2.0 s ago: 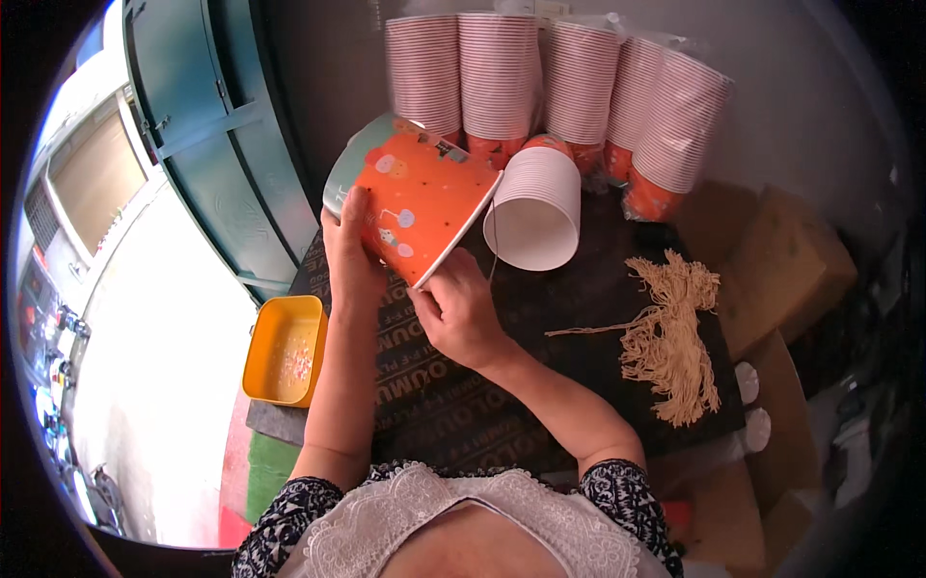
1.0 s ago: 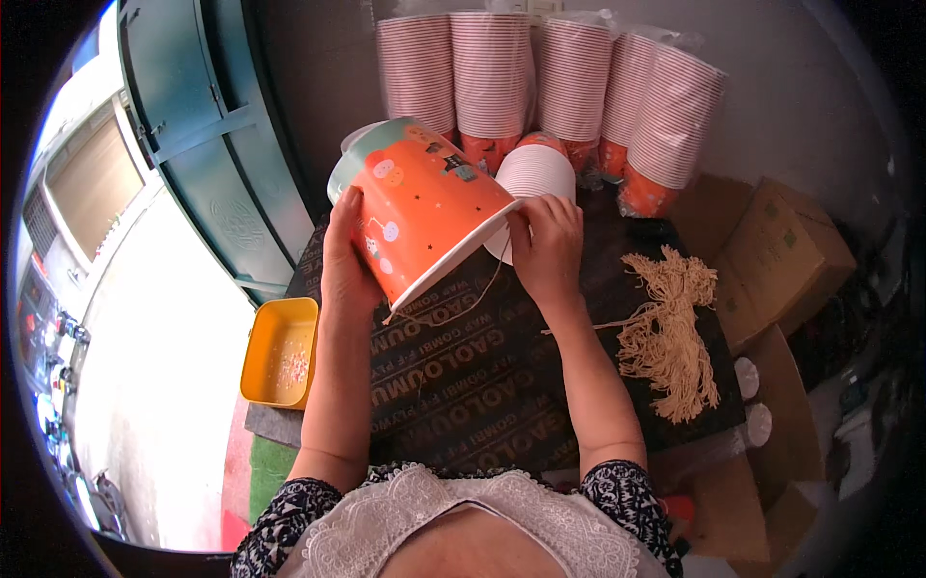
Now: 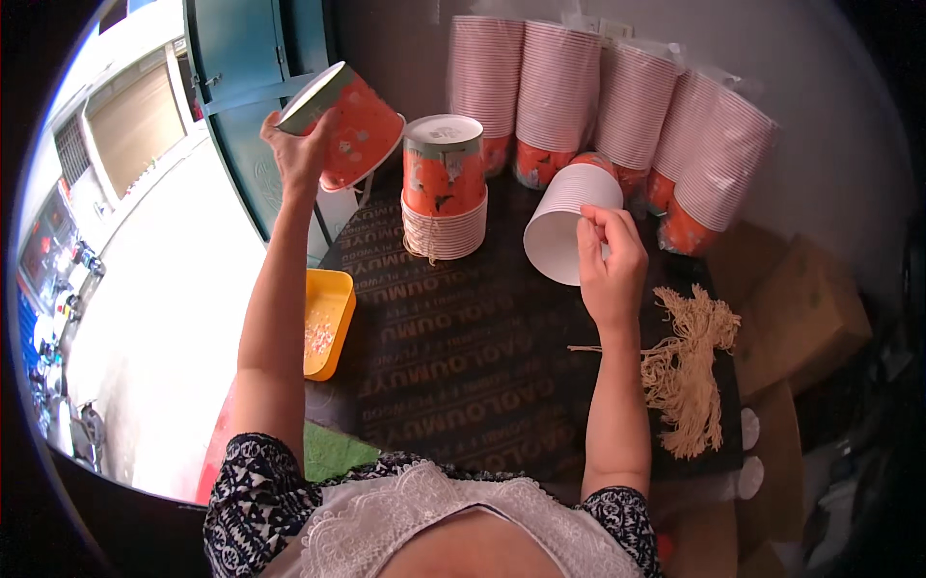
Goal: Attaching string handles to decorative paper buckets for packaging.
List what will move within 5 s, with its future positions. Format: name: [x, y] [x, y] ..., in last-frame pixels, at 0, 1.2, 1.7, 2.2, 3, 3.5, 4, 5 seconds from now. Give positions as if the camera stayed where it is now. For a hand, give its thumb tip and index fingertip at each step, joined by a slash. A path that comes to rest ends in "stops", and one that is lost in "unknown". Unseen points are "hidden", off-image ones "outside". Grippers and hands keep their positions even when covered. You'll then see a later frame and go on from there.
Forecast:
orange paper bucket with string handle: [344, 126] [439, 131] [444, 143] [449, 155] [448, 159] [448, 162] [445, 167] [452, 173]
left hand: [331, 111]/[274, 115] [450, 122]/[390, 88] unknown
right hand: [580, 222]/[584, 213] [590, 229]/[586, 222] [591, 229]/[587, 224] [590, 229]/[585, 224] [586, 230]/[583, 225] [583, 231]/[579, 225] [585, 230]/[582, 224] [599, 236]/[593, 233]

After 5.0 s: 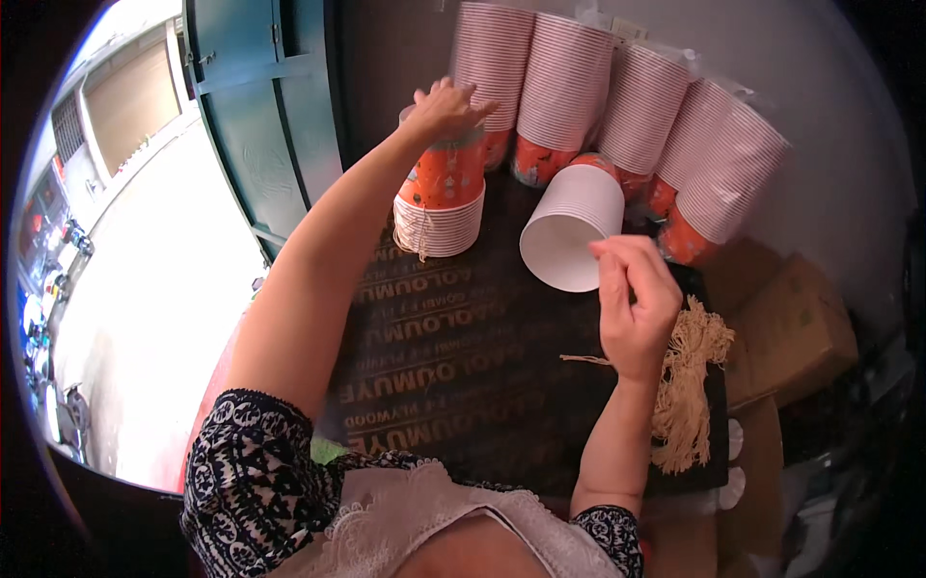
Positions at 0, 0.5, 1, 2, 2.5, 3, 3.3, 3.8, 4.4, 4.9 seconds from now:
orange paper bucket: [563, 250] [563, 250] [557, 242] [526, 276] [466, 318] [476, 297] [475, 295] [468, 288] [475, 283] [479, 283]
left hand: [474, 105]/[465, 91] [513, 230]/[501, 228] [510, 225]/[499, 226] [450, 245]/[464, 238] [471, 374]/[470, 265] [487, 347]/[477, 278] [480, 350]/[475, 328] [481, 350]/[470, 338] [478, 348]/[471, 333] [475, 344]/[468, 333]
right hand: [605, 247]/[599, 243] [613, 251]/[621, 249] [592, 259]/[602, 260] [589, 260]/[591, 274] [520, 273]/[519, 268] [521, 318]/[505, 312] [506, 337]/[506, 323] [495, 352]/[500, 327] [485, 351]/[490, 338] [484, 352]/[488, 342]

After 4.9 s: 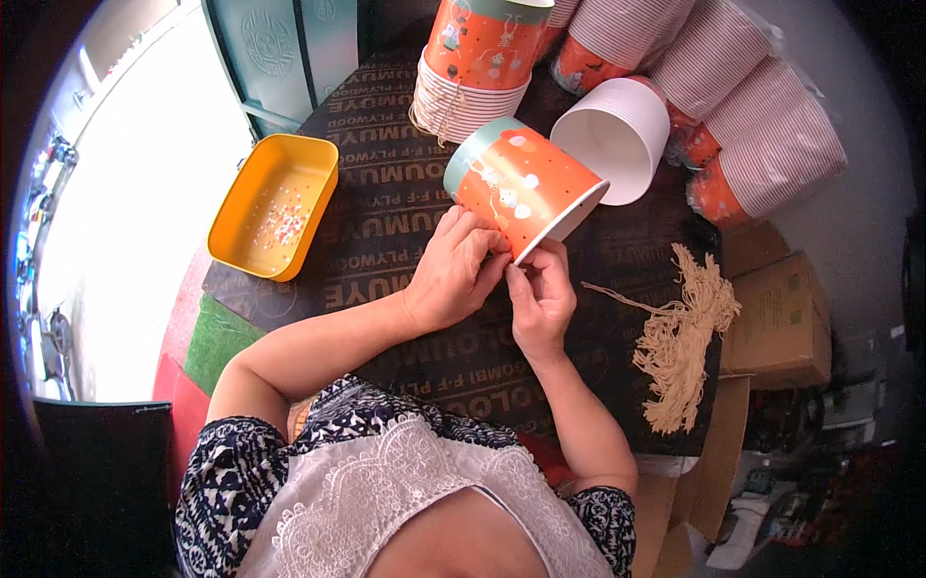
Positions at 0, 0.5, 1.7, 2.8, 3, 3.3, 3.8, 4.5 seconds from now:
orange paper bucket: [524, 188] [525, 188] [508, 194] [494, 198] stops
left hand: [502, 256]/[500, 243] [498, 254]/[499, 242] [306, 187]/[309, 139] [538, 341]/[548, 326] [580, 335]/[578, 320] [611, 292]/[607, 290] [640, 303]/[635, 290] [655, 306]/[657, 298]
right hand: [509, 267]/[516, 256] [504, 269]/[513, 258] [470, 275]/[487, 252] [626, 296]/[627, 293] [630, 300]/[632, 300] [676, 320]/[676, 320] [660, 339]/[652, 342] [670, 323]/[680, 307]

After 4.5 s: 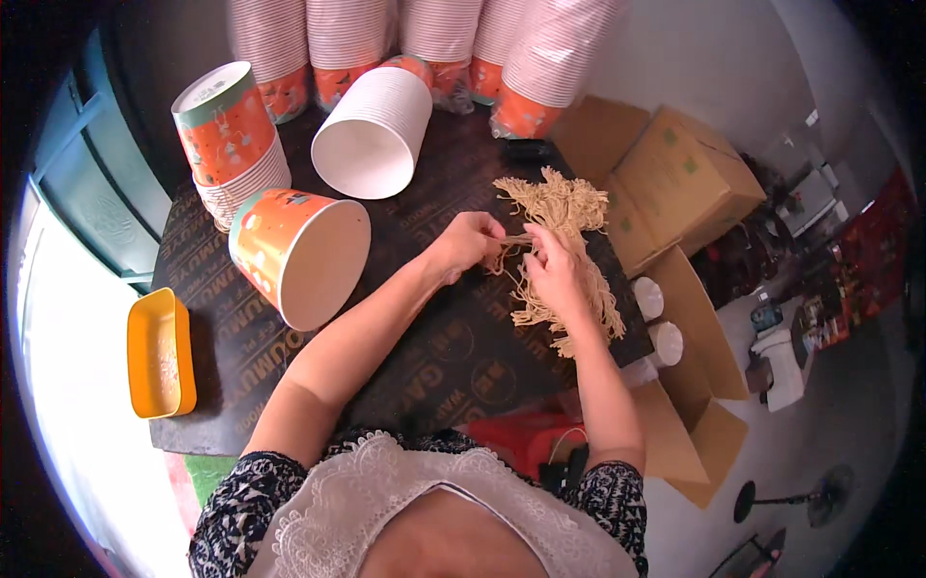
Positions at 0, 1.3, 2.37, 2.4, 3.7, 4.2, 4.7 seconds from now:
bundle of tan strings: [564, 257] [567, 262] [557, 261] [558, 262] [589, 171] [571, 149] [586, 156]
left hand: [503, 250]/[502, 242] [500, 270]/[488, 278] [514, 254]/[514, 245] [516, 258]/[516, 249] [492, 298]/[491, 293] [495, 267]/[506, 252] [553, 251]/[570, 221]
right hand: [531, 255]/[531, 235] [515, 290]/[519, 290] [576, 223]/[583, 221] [577, 217]/[588, 220] [629, 111]/[619, 119] [613, 76]/[608, 79] [616, 93]/[609, 100]

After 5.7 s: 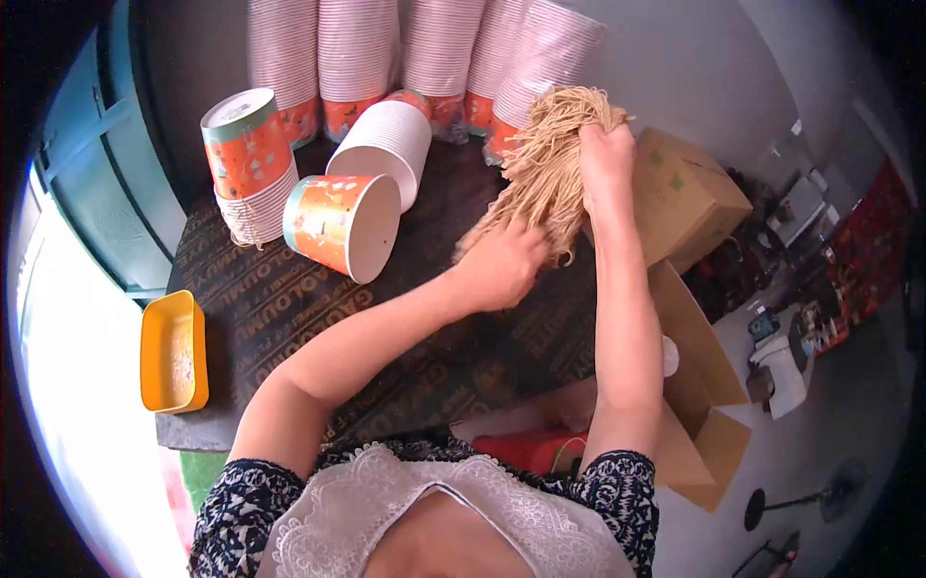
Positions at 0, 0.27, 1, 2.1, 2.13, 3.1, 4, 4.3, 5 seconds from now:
bundle of tan strings: [550, 173] [562, 182] [550, 190] [564, 192] [574, 190] [575, 191] [588, 193] [574, 196] [594, 195]
left hand: [520, 279]/[532, 256] [492, 337]/[496, 319] [527, 356]/[523, 318] [512, 356]/[505, 337] [508, 367]/[499, 349] [502, 331]/[507, 322] [532, 282]/[548, 259] [523, 267]/[537, 244] [539, 226]/[551, 192]
right hand: [587, 123]/[586, 121] [600, 120]/[591, 125] [593, 133]/[597, 129] [612, 123]/[604, 113] [619, 121]/[613, 111] [623, 117]/[605, 106] [631, 119]/[609, 110] [617, 119]/[592, 108] [640, 122]/[618, 110]

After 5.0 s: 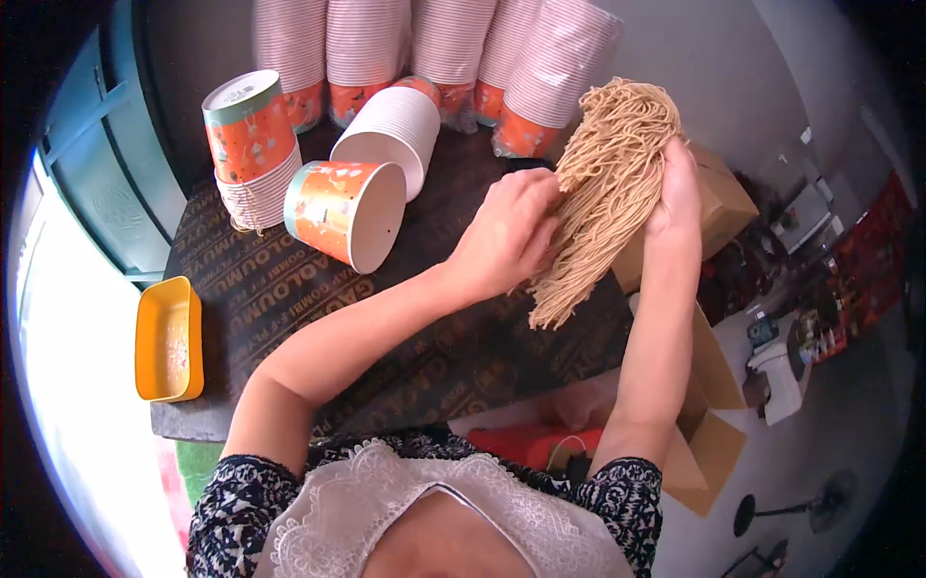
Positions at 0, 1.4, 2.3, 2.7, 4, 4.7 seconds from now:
bundle of tan strings: [606, 195] [604, 196] [608, 228] [557, 273] [561, 274] [548, 277]
left hand: [549, 224]/[562, 189] [558, 257]/[590, 223] [525, 194]/[585, 227] [543, 288]/[561, 302] [547, 397]/[555, 387] [515, 297]/[495, 291]
right hand: [656, 123]/[634, 109] [655, 119]/[625, 104] [674, 138]/[649, 122] [570, 222]/[568, 235] [576, 271]/[578, 279] [540, 289]/[564, 281]

